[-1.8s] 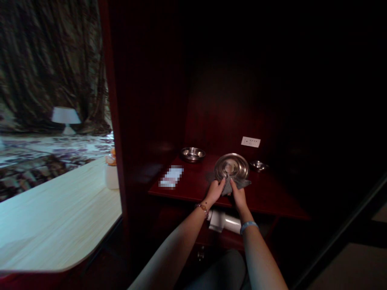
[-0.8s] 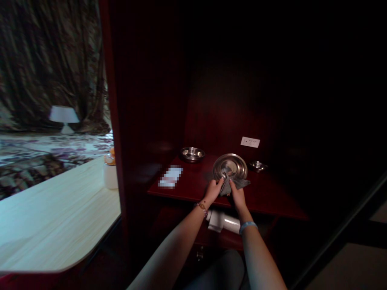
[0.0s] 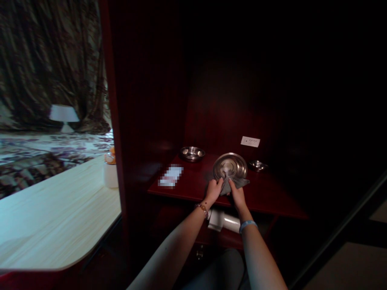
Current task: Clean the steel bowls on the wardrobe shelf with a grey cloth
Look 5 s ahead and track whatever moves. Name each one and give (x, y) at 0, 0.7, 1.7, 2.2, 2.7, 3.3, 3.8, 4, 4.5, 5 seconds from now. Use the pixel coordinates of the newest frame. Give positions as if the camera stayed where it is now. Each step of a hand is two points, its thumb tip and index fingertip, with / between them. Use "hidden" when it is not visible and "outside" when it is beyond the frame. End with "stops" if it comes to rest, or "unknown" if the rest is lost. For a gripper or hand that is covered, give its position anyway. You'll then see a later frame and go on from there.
left hand: (222, 178)/(223, 187) (219, 176)/(220, 183) (219, 177)/(219, 180) (219, 178)/(219, 181) (219, 179)/(220, 180) (219, 179)/(220, 181) (219, 179)/(220, 180) (220, 179)/(220, 181) (220, 179)/(220, 180) (225, 181)/(222, 178)

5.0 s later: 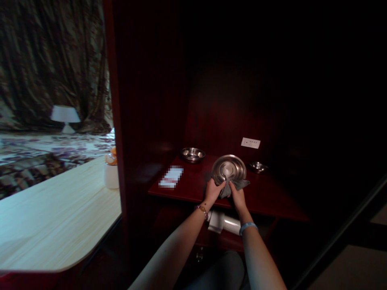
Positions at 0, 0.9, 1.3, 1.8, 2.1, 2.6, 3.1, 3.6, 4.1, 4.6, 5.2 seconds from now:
left hand: (225, 183)/(222, 179) (222, 181)/(220, 183) (217, 176)/(216, 176) (224, 181)/(221, 181) (225, 181)/(224, 185) (225, 180)/(226, 188) (219, 178)/(221, 186) (226, 182)/(225, 186) stops

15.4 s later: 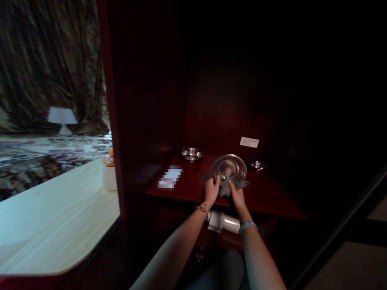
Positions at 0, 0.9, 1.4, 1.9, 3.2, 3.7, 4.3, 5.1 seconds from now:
left hand: (219, 177)/(220, 184) (222, 180)/(222, 187) (219, 177)/(220, 184) (225, 181)/(225, 186) (225, 182)/(223, 188) (220, 179)/(220, 186) stops

